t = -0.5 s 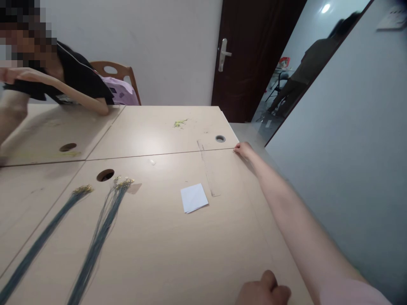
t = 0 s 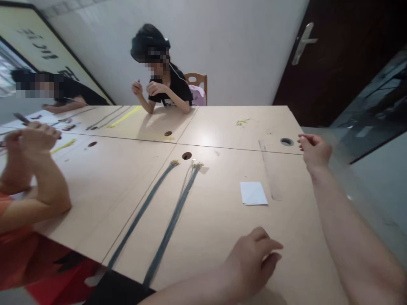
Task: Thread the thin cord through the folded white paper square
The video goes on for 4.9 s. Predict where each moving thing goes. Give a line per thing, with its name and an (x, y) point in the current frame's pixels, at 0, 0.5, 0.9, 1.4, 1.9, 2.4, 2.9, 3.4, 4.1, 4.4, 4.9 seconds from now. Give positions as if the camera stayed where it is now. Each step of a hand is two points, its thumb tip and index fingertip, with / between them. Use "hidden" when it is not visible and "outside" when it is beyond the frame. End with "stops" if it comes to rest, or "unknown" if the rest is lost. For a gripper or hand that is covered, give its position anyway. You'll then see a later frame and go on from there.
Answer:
thin cord with metal ends: hidden hidden hidden hidden hidden hidden (171, 204) (171, 204) (189, 203) (199, 202) (205, 202)
left hand: (276, 258)/(285, 250) (184, 161)/(183, 163) (194, 158)/(189, 162) (190, 157)/(189, 158) (191, 158)/(191, 158) (192, 160)/(193, 160) (188, 161)/(188, 162) (187, 159)/(187, 160) (227, 149)/(223, 150) (246, 165)/(243, 165) (246, 170)/(243, 171)
right hand: (301, 138)/(292, 136) (240, 177)/(235, 173) (236, 178)/(232, 175) (237, 176)/(233, 174) (237, 176)/(233, 173) (238, 175)/(234, 173) (238, 175)/(234, 173) (239, 175)/(234, 173) (244, 169)/(241, 168) (252, 164)/(249, 161) (261, 161)/(257, 160)

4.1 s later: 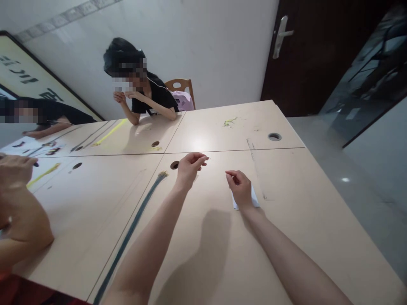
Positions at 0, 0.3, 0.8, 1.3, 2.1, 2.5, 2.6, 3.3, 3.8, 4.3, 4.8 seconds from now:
thin cord with metal ends: (175, 220) (184, 219) (192, 217) (191, 211) stops
left hand: (208, 157)/(206, 158) (230, 171)/(229, 171) (232, 176)/(230, 176) (225, 173)/(225, 172) (228, 174)/(227, 173) (219, 171)/(224, 168) (219, 170)/(224, 168) (225, 177)/(222, 180) (223, 176)/(221, 179) stops
right hand: (229, 176)/(226, 174) (237, 169)/(235, 166) (246, 164)/(243, 163) (233, 169)/(231, 167) (234, 169)/(232, 169) (235, 168)/(234, 169) stops

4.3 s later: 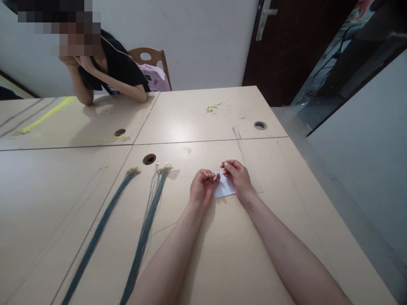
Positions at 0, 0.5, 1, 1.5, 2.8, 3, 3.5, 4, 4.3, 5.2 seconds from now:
thin cord with metal ends: (173, 224) (172, 225) (220, 230) (243, 252) (229, 274) stops
left hand: (209, 174)/(206, 178) (210, 174)/(207, 177) (237, 215)/(243, 220) outside (222, 170)/(223, 172) (221, 170)/(223, 172) (219, 169)/(220, 172) stops
right hand: (226, 164)/(224, 165) (227, 163)/(225, 164) (233, 162)/(233, 162) (231, 166)/(229, 166) (224, 168)/(223, 169) stops

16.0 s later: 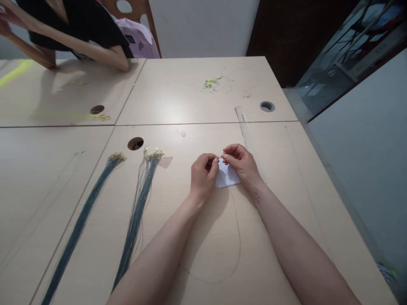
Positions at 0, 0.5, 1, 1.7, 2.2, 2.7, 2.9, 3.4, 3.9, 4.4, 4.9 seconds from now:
right hand: (224, 156)/(226, 152) (224, 157)/(225, 152) (224, 158)/(225, 153) (225, 158)/(226, 152) (227, 158)/(226, 152) (227, 159)/(225, 152) (226, 159)/(225, 152) (227, 160)/(225, 153) (226, 158)/(225, 152) (226, 155)/(226, 158) (223, 158)/(224, 160)

